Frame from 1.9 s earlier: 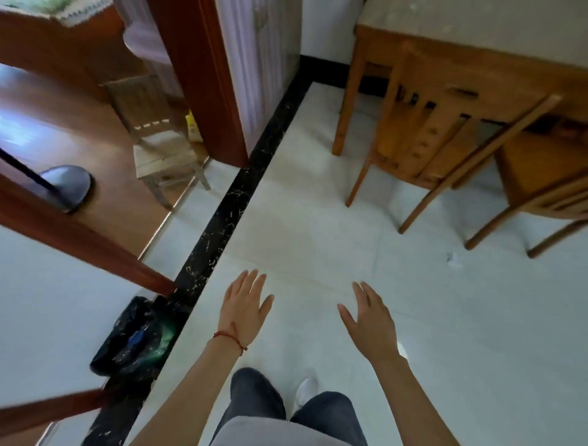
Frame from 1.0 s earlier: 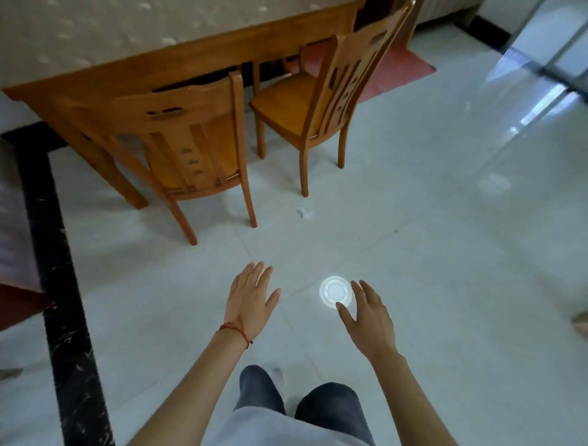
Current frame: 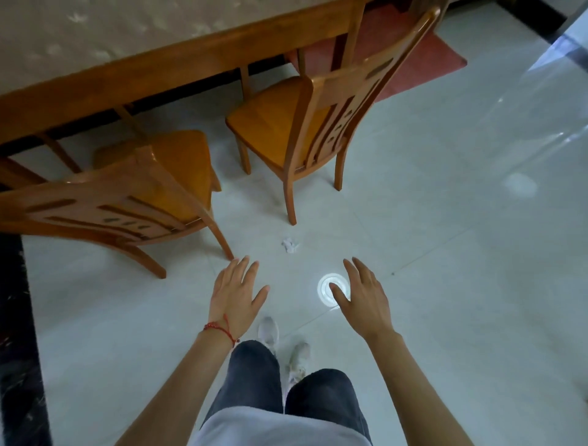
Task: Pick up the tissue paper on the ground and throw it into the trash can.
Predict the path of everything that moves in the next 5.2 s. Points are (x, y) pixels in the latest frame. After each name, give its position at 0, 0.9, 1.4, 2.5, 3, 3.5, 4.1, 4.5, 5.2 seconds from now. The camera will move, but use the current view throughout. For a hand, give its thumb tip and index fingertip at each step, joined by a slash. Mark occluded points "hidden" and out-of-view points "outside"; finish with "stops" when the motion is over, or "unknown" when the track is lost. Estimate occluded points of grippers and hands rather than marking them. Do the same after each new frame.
crumpled white tissue: (290, 246) (290, 246) (290, 246) (290, 246) (287, 247) (286, 247) (290, 249) (299, 253) (305, 239)
left hand: (268, 284)/(253, 265) (292, 224)/(282, 218) (285, 239)/(279, 234) (290, 250)/(287, 243) (283, 251)/(282, 248) (282, 249)/(280, 246) (283, 250)/(281, 246) (283, 256)/(281, 253) (281, 244)/(278, 239)
right hand: (333, 282)/(346, 258) (326, 228)/(334, 216) (312, 241)/(315, 230) (303, 246)/(303, 237) (297, 244)/(297, 235) (283, 250)/(284, 242) (291, 248)/(290, 246) (301, 252)/(301, 250) (309, 238)/(309, 236)

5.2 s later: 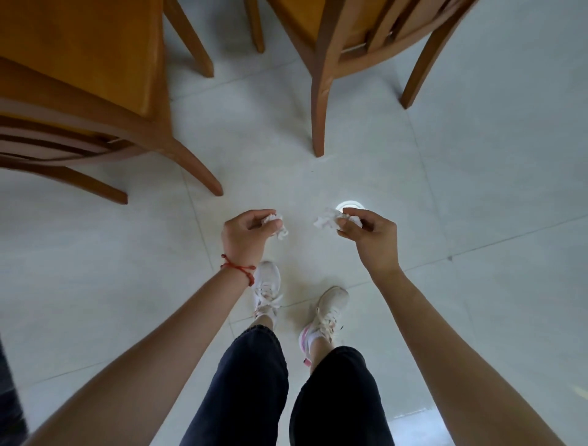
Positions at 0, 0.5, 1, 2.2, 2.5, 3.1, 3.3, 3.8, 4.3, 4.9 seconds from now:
crumpled white tissue: (333, 220) (364, 216) (339, 156) (28, 225) outside outside outside outside outside outside
small crumpled white tissue: (277, 225) (244, 216) (167, 190) outside outside outside outside outside outside outside
left hand: (280, 222)/(277, 212) (227, 210)/(222, 193) outside/(9, 151) unknown
right hand: (339, 221)/(341, 215) (383, 213)/(380, 197) (379, 152)/(372, 112) unknown

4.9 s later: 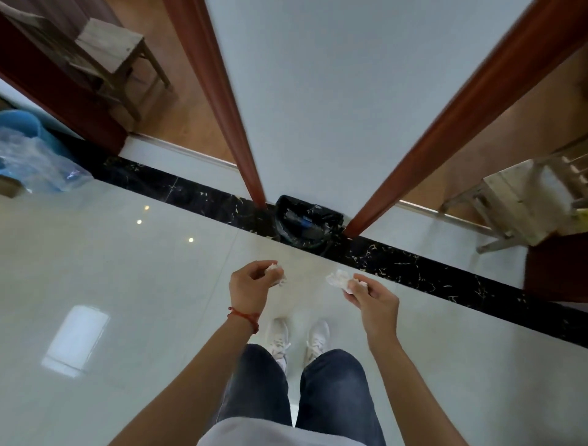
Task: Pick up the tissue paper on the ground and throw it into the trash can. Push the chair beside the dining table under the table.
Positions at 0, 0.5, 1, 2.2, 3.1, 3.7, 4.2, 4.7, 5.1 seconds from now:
crumpled white tissue: (342, 280) (335, 263) (334, 267) (312, 230) (312, 230) (312, 230) hidden hidden hidden
small crumpled white tissue: (276, 273) (283, 258) (293, 234) hidden (304, 226) (304, 226) hidden hidden hidden
left hand: (278, 268)/(277, 263) (288, 244)/(286, 241) (296, 223)/(295, 221) (279, 241)/(277, 228) (282, 236)/(278, 228) (309, 261)/(303, 246) (383, 295)/(375, 270) (460, 390)/(436, 352) outside
right hand: (349, 282)/(350, 275) (339, 249)/(341, 244) (335, 247)/(334, 245) (315, 218)/(325, 218) (325, 239)/(335, 229) (379, 290)/(390, 278) (438, 358)/(453, 352) outside outside

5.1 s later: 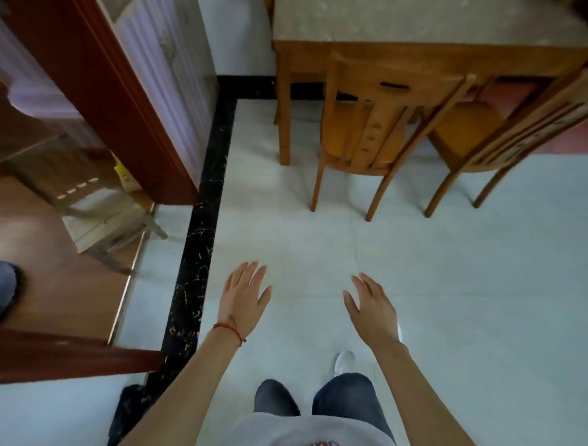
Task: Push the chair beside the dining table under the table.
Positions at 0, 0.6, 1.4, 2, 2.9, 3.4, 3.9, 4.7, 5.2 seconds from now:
wooden dining chair: (372, 133) (372, 133) (372, 133) (372, 133) (366, 131) (368, 127) (377, 122) (376, 107) (370, 100)
left hand: (270, 283)/(261, 269) (384, 236)/(365, 229) (385, 120)/(369, 117) (394, 76)/(379, 77) (374, 66)/(375, 72) (385, 62)/(381, 73) (402, 56)/(397, 68) (394, 39)/(395, 48) (386, 28)/(384, 37)
right hand: (346, 290)/(354, 274) (448, 249)/(453, 238) (431, 128)/(437, 124) (438, 79)/(437, 86) (423, 70)/(417, 81) (434, 62)/(430, 66) (450, 54)/(443, 69) (437, 42)/(433, 48) (427, 30)/(422, 38)

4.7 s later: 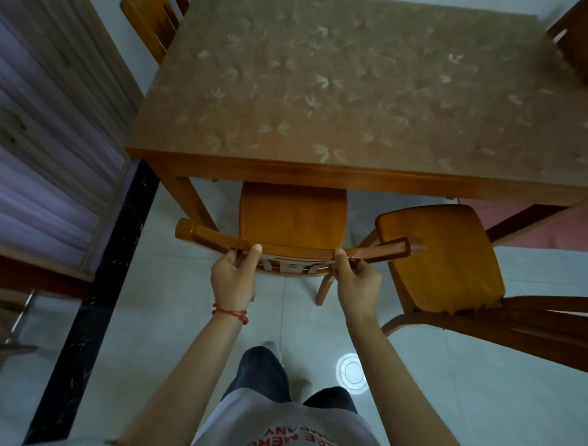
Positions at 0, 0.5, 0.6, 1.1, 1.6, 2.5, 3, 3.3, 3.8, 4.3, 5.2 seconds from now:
wooden dining chair: (293, 244) (290, 230) (290, 228) (295, 214) (293, 217) (294, 212) (294, 205) stops
left hand: (255, 242)/(257, 257) (256, 200)/(258, 210) (257, 193)/(258, 205) (266, 159)/(267, 168) (265, 161)/(267, 171) (261, 177)/(251, 171) (267, 227)/(251, 209) (284, 257)/(267, 235) (376, 320)/(359, 286) (470, 420)/(474, 371) outside
right hand: (340, 249)/(333, 256) (333, 206)/(326, 219) (332, 199)/(325, 215) (335, 164)/(329, 178) (333, 163)/(327, 178) (332, 178)/(331, 178) (332, 237)/(350, 223) (354, 273)/(374, 255) (439, 359)/(464, 342) outside outside

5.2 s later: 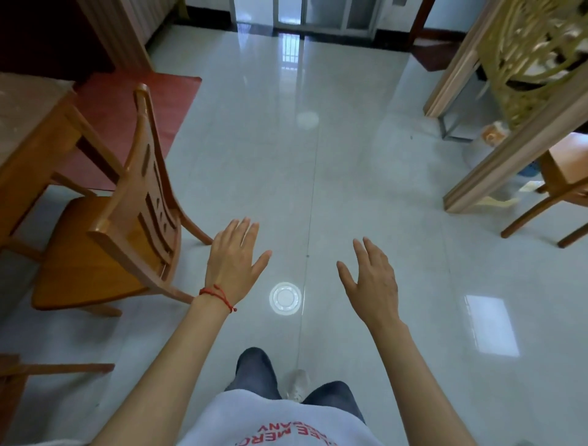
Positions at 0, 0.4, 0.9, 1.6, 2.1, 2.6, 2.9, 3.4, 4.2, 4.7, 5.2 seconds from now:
wooden dining chair: (124, 239) (124, 239) (124, 239) (124, 239) (124, 239) (124, 239) (135, 233) (141, 237) (107, 246) (82, 243) (67, 237)
left hand: (267, 251)/(251, 234) (277, 177)/(263, 170) (270, 117)/(257, 116) (237, 104)/(216, 109) (205, 145)/(182, 163) (147, 152)/(152, 160) (127, 152)/(137, 163) (125, 159)/(141, 164) (31, 183)/(44, 197) outside outside
right hand: (341, 264)/(357, 242) (334, 190)/(347, 174) (316, 122)/(327, 114) (267, 78)/(262, 68) (212, 111)/(195, 104) (163, 108)/(158, 113) (142, 107)/(150, 121) (136, 121)/(147, 134) (66, 138)/(85, 152) (13, 137)/(34, 143) outside/(0, 139)

